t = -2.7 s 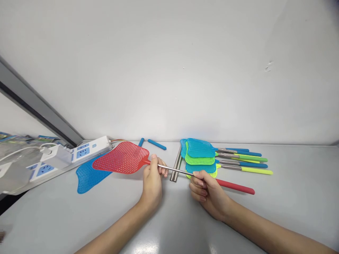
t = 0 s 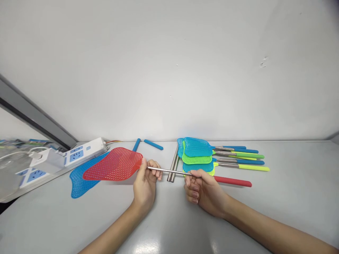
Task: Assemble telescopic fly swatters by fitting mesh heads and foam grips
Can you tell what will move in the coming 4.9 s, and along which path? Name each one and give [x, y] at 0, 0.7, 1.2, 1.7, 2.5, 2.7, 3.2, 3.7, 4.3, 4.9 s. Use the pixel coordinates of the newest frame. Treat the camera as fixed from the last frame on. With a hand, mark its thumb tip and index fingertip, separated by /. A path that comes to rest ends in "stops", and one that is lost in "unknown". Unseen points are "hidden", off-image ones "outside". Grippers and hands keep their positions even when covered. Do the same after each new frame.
red telescopic fly swatter: [162, 170] [146, 197] [144, 208] [147, 191] [150, 182] [150, 182] [149, 192] [149, 187] [149, 187] [147, 190]
left hand: [147, 159]/[154, 173] [181, 181]/[185, 207] [185, 185]/[191, 214] [183, 178]/[184, 201] [185, 174]/[183, 194] [185, 174]/[185, 196] [186, 178]/[188, 202] [187, 177]/[185, 190] [185, 175]/[187, 193] [183, 174]/[185, 194]
right hand: [192, 172]/[192, 185] [187, 183]/[189, 206] [187, 183]/[190, 208] [186, 181]/[188, 202] [186, 177]/[188, 195] [186, 177]/[189, 195] [189, 181]/[193, 198] [187, 179]/[190, 197] stops

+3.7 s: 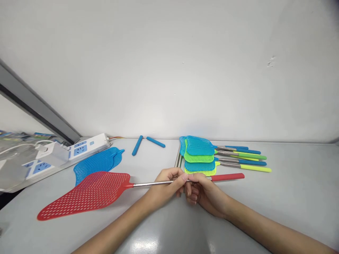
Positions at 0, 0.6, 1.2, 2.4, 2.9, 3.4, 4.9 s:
red telescopic fly swatter: [151, 183] [151, 184] [149, 186] [150, 188] [149, 189] stops
left hand: [189, 175]/[186, 188] [187, 173]/[189, 191] [185, 172]/[187, 191] [184, 174]/[191, 191] [184, 174]/[191, 192] [189, 177]/[190, 194] [190, 179]/[188, 194]

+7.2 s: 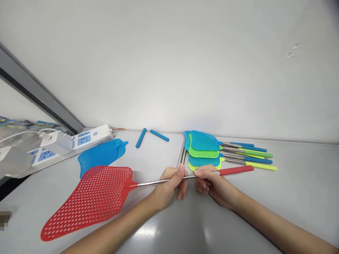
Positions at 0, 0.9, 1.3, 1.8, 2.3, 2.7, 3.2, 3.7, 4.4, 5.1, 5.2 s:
red telescopic fly swatter: [157, 182] [163, 187] [165, 185] [166, 189] [164, 185] [160, 189] [155, 198] [156, 192] stops
left hand: [184, 166]/[184, 197] [194, 178]/[181, 201] [195, 179]/[180, 201] [195, 181]/[179, 203] [191, 180]/[175, 201] [200, 191]/[185, 207] [209, 203]/[207, 220] [207, 198]/[206, 211] [205, 193]/[207, 212] [206, 195]/[210, 214] [206, 195]/[210, 214]
right hand: [195, 172]/[208, 187] [205, 185]/[220, 203] [207, 185]/[221, 204] [212, 188]/[226, 209] [213, 187]/[227, 206] [212, 186]/[219, 210] [208, 195]/[207, 227] [206, 192]/[209, 226] [207, 190]/[213, 218] [206, 189]/[214, 214] [206, 189]/[213, 214]

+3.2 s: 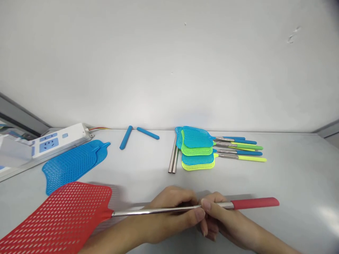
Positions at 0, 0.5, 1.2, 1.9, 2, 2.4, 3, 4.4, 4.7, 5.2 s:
red telescopic fly swatter: [144, 212] [144, 204] [146, 200] [145, 202] [145, 202] [145, 202] [145, 202] [145, 205] [145, 201] [145, 198]
left hand: [206, 211]/[204, 228] [204, 205]/[202, 218] [201, 200]/[203, 218] [202, 201]/[207, 221] [202, 201]/[207, 220] [203, 201]/[214, 223] [196, 193]/[195, 221] [199, 195]/[209, 219] [193, 192]/[201, 221] [193, 188]/[192, 220]
right hand: [203, 199]/[204, 235] [201, 196]/[206, 233] [202, 193]/[210, 223] [202, 193]/[210, 220] [202, 193]/[210, 220] [202, 192]/[210, 219] [203, 192]/[209, 220] [203, 190]/[210, 219] [202, 191]/[208, 220] [202, 187]/[218, 205]

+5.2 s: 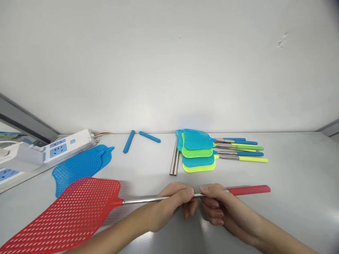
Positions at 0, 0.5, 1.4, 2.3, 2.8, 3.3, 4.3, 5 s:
red telescopic fly swatter: [148, 200] [146, 193] [143, 192] [142, 195] [142, 195] [142, 196] [140, 211] [137, 213]
left hand: [194, 189]/[194, 220] [189, 185]/[175, 208] [185, 184]/[169, 209] [183, 185]/[168, 211] [184, 187]/[169, 212] [185, 187]/[169, 212] [202, 196]/[204, 238] [195, 194]/[196, 227]
right hand: [203, 188]/[219, 205] [202, 185]/[217, 200] [203, 183]/[217, 199] [204, 183]/[219, 198] [204, 184]/[218, 199] [204, 183]/[218, 199] [202, 202]/[208, 229] [200, 195]/[204, 225]

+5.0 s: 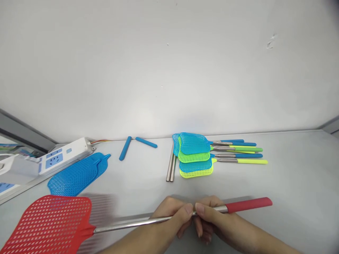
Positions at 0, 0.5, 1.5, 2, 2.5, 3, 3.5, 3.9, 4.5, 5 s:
red telescopic fly swatter: [131, 224] [128, 218] [128, 219] [128, 224] [126, 227] stops
left hand: [191, 202]/[193, 237] [185, 198]/[192, 234] [189, 197]/[194, 231] [191, 198]/[197, 232] [191, 199]/[199, 235] [191, 201]/[199, 235] [192, 201]/[200, 234] [193, 203]/[199, 232] stops
right hand: [196, 203]/[200, 236] [197, 201]/[200, 233] [196, 197]/[201, 226] [197, 199]/[202, 228] [197, 200]/[203, 231] [199, 200]/[205, 234] [199, 202]/[204, 234] [199, 201]/[204, 233] stops

